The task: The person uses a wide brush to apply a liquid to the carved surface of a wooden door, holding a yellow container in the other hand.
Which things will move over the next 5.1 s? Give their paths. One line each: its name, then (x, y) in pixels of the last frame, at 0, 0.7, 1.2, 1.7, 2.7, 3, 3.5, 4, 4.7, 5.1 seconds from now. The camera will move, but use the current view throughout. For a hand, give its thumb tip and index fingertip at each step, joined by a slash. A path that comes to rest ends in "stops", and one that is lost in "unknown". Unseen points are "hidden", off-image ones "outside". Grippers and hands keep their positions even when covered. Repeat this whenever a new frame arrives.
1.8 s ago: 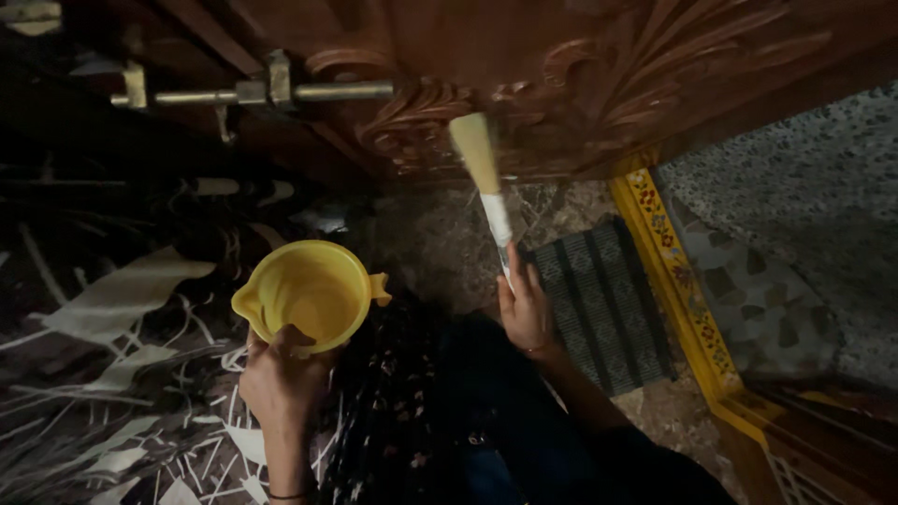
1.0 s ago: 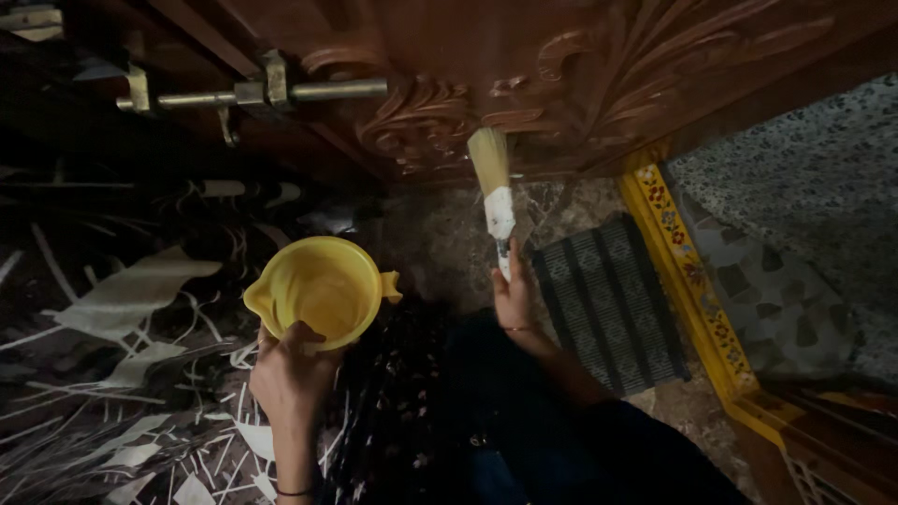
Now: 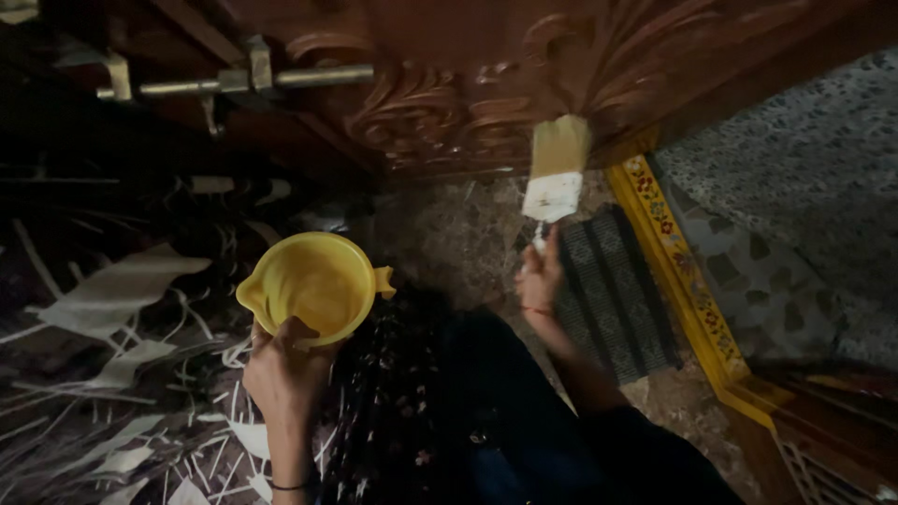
wide paintbrush with white handle: (553, 191) (562, 187) (454, 185) (582, 210) (456, 182) (570, 159) (475, 167) (667, 143) outside (550, 181)
yellow plastic mug with spout: (313, 289) (313, 282) (321, 271) (301, 285) (314, 275) (311, 280) (324, 272) (329, 277) (328, 264) (339, 258)
left hand: (344, 329)/(304, 322) (344, 335)/(301, 326) (348, 322)/(308, 314) (333, 331)/(289, 316) (339, 326)/(308, 317) (340, 325)/(303, 320) (354, 322)/(308, 310) (357, 321)/(318, 314) (362, 310)/(315, 303) (368, 306)/(324, 295)
right hand: (528, 248)/(554, 226) (537, 240)/(555, 220) (473, 259)/(488, 215) (557, 243)/(570, 225) (480, 269)/(480, 225) (569, 241)/(579, 201) (501, 266)/(504, 219) (635, 222)/(656, 184) (821, 194)/(895, 178) (582, 272)/(578, 227)

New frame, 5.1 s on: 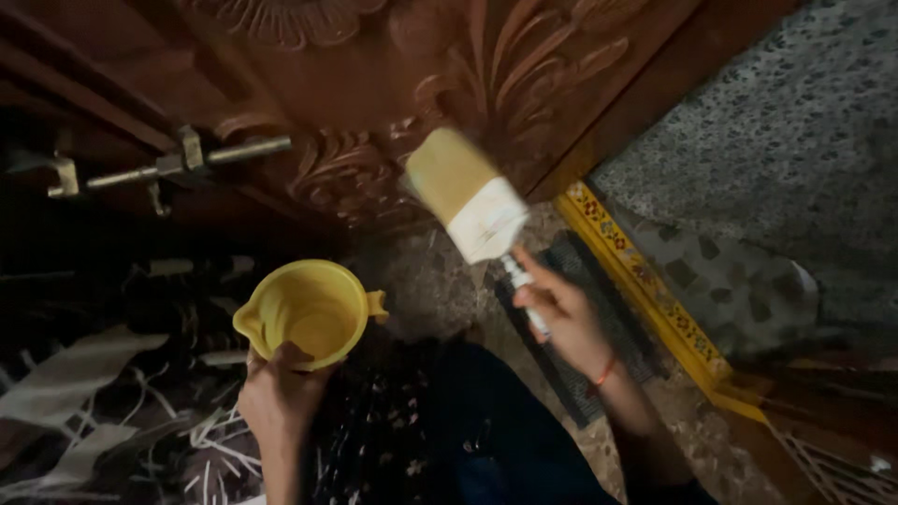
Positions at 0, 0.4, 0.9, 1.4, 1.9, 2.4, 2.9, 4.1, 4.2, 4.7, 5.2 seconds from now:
wide paintbrush with white handle: (484, 217) (769, 106) (735, 129) (500, 231) (558, 182) (783, 172) (551, 190) (612, 163) (765, 130) (598, 176) (654, 125)
right hand: (526, 293)/(517, 254) (690, 209)/(742, 172) (678, 231)/(685, 215) (541, 296)/(531, 285) (564, 263)/(561, 258) (649, 245)/(708, 221) (552, 270)/(567, 247) (605, 255)/(610, 237) (670, 232)/(701, 205) (605, 266)/(608, 246) (629, 221)/(652, 196)

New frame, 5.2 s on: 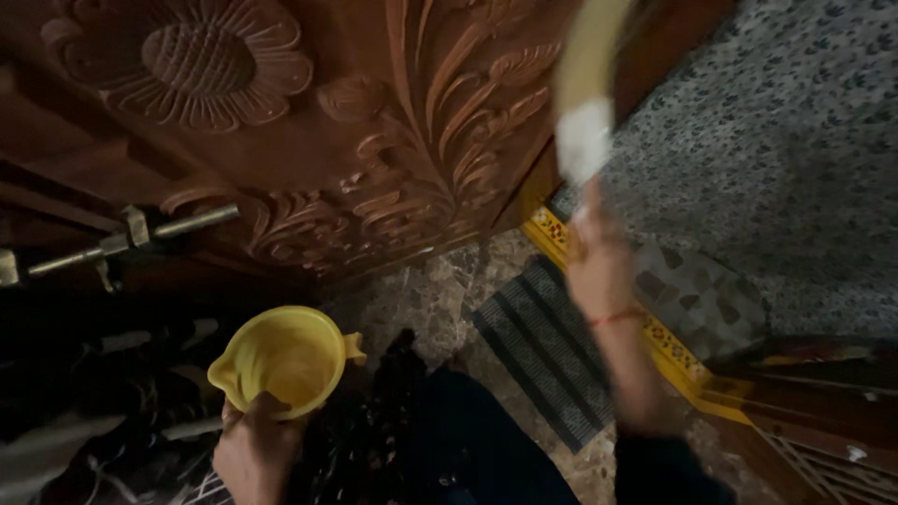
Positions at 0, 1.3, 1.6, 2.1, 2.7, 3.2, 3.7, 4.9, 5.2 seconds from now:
wide paintbrush with white handle: (585, 133) outside outside (575, 129) outside outside (459, 104) (358, 186) (474, 83)
yellow plastic mug with spout: (285, 362) (344, 329) (323, 324) (309, 314) (306, 319) (297, 324) stops
left hand: (318, 407)/(273, 398) (359, 375)/(325, 348) (342, 370)/(306, 345) (332, 361)/(282, 329) (320, 366)/(289, 339) (323, 369)/(270, 336) (317, 369)/(275, 349) (314, 376)/(281, 362) (323, 375)/(285, 364)
right hand: (576, 227)/(594, 200) (709, 159)/(773, 97) (820, 118)/outside (616, 264)/(622, 202) (655, 174)/(689, 128) (858, 111)/outside (522, 262)/(528, 195) (500, 276)/(469, 232) (554, 235)/(549, 183)

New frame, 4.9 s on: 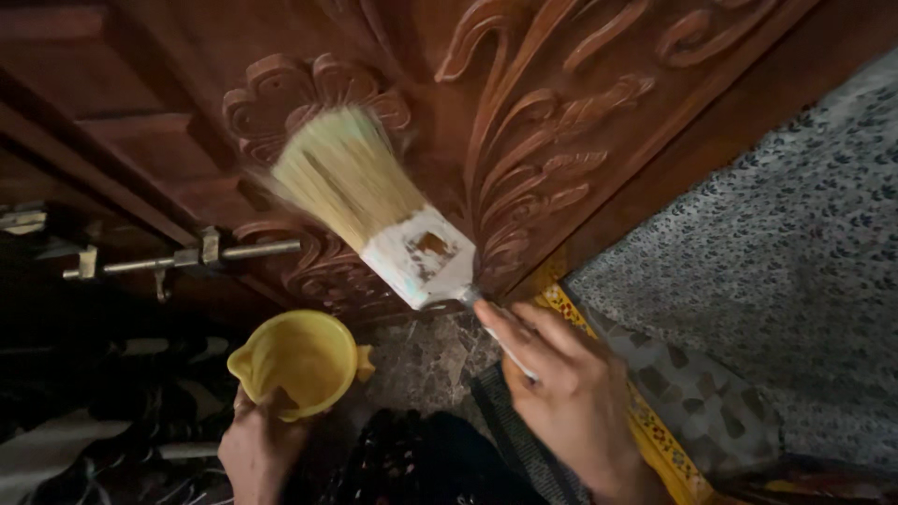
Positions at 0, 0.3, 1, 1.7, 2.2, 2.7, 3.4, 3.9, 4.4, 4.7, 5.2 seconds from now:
wide paintbrush with white handle: (414, 252) (524, 190) (460, 256) (438, 285) (619, 260) (574, 267) (585, 265) (497, 306) (484, 310) (549, 276) (491, 307)
left hand: (314, 414)/(286, 394) (324, 413)/(289, 397) (320, 407)/(289, 396) (329, 416)/(296, 400) (327, 416)/(293, 402) (326, 417)/(296, 406) (328, 413)/(290, 405) (327, 410)/(290, 403) (328, 417)/(289, 403) (322, 419)/(286, 401) (323, 424)/(284, 414)
right hand: (520, 349)/(502, 308) (571, 322)/(575, 280) (523, 346)/(516, 307) (488, 373)/(490, 322) (573, 349)/(619, 313) (571, 357)/(592, 320) (574, 353)/(595, 320) (517, 379)/(526, 347) (498, 375)/(509, 338) (550, 358)/(568, 323) (499, 365)/(511, 330)

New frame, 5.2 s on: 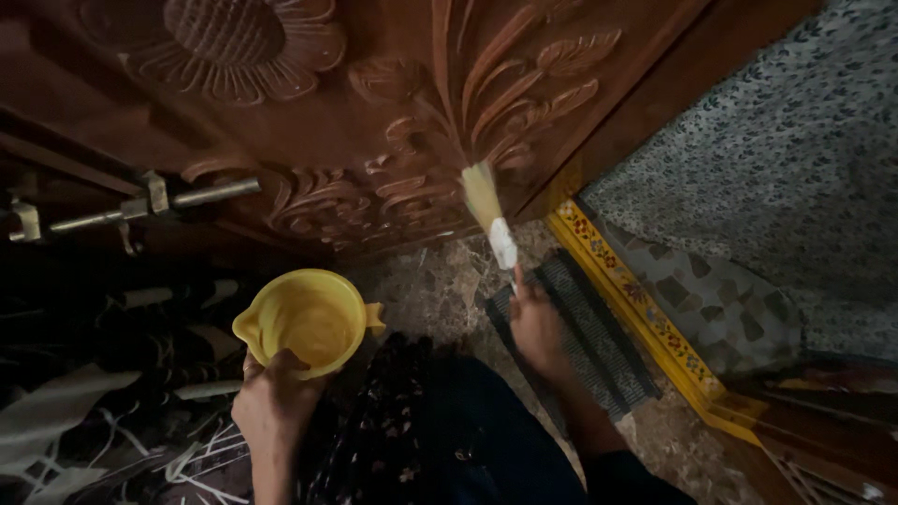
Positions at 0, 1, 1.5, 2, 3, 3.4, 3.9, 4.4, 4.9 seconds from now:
wide paintbrush with white handle: (500, 236) (622, 167) (534, 223) (591, 200) (482, 232) (498, 226) (591, 231) (529, 214) (479, 239)
right hand: (511, 294)/(522, 257) (603, 258)/(623, 239) (528, 272)/(547, 242) (558, 262)/(584, 238) (501, 288)/(508, 257) (506, 291)/(510, 276) (565, 293)/(593, 262) (523, 288)/(534, 268) (486, 291)/(499, 260)

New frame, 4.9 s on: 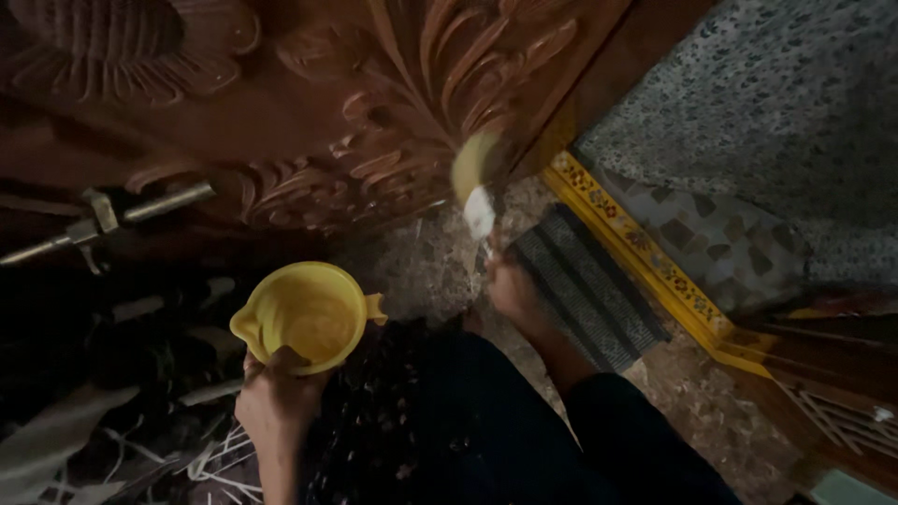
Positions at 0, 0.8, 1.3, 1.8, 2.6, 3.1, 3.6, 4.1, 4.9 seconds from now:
wide paintbrush with white handle: (478, 208) (510, 191) (548, 183) (459, 231) (465, 207) (405, 214) (521, 212) (426, 228) (423, 220)
yellow plastic mug with spout: (306, 317) (309, 325) (303, 331) (309, 330) (317, 345) (278, 342) (275, 341) (264, 337) (280, 331)
left hand: (340, 357)/(292, 358) (343, 365)/(297, 371) (336, 370)/(290, 369) (337, 367)/(294, 366) (338, 387)/(304, 383) (302, 380)/(265, 380) (293, 380)/(261, 376) (296, 381)/(248, 372) (310, 378)/(267, 374)
right hand: (490, 261)/(501, 228) (505, 235)/(516, 212) (533, 231)/(548, 210) (486, 267)/(487, 239) (477, 270)/(478, 254) (428, 281)/(435, 247) (511, 261)/(523, 244) (490, 278)/(461, 255) (472, 288)/(459, 249)

